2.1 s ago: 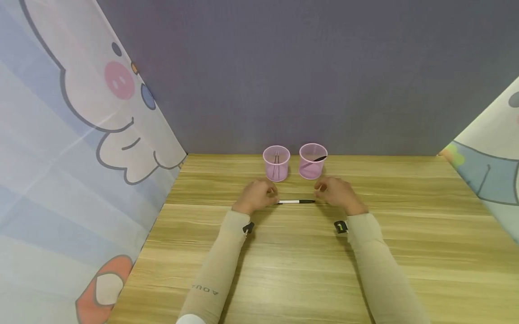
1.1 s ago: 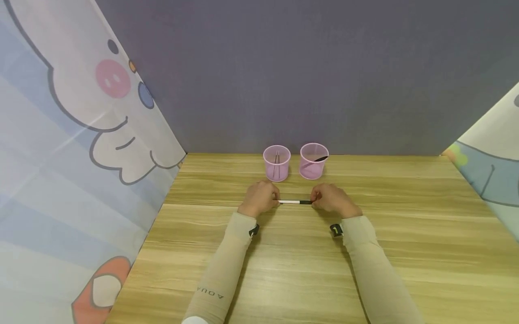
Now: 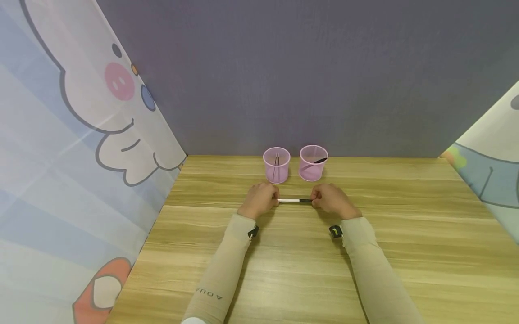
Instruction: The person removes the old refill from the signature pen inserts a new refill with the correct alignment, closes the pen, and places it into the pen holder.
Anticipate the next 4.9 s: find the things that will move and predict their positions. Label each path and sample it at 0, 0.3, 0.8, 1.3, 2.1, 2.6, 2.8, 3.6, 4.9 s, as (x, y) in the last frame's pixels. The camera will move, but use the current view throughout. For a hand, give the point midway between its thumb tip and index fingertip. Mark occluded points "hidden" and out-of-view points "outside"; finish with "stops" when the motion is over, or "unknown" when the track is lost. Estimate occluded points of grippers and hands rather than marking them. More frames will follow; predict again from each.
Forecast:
left hand: (278, 204) (278, 200) (278, 199) (279, 198) (279, 195) stops

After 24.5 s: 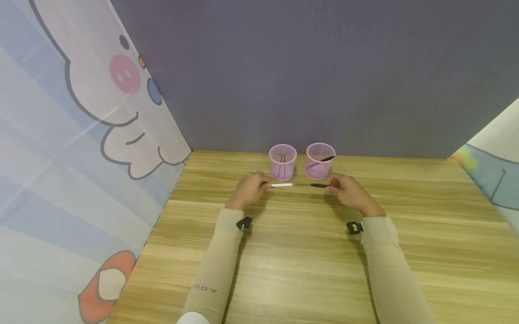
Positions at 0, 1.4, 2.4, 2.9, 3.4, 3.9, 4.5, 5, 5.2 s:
white pen barrel: (281, 185) (280, 186) (285, 200) (286, 203) stops
left hand: (271, 187) (270, 188) (276, 202) (276, 206) (279, 203) (281, 186) (288, 188) stops

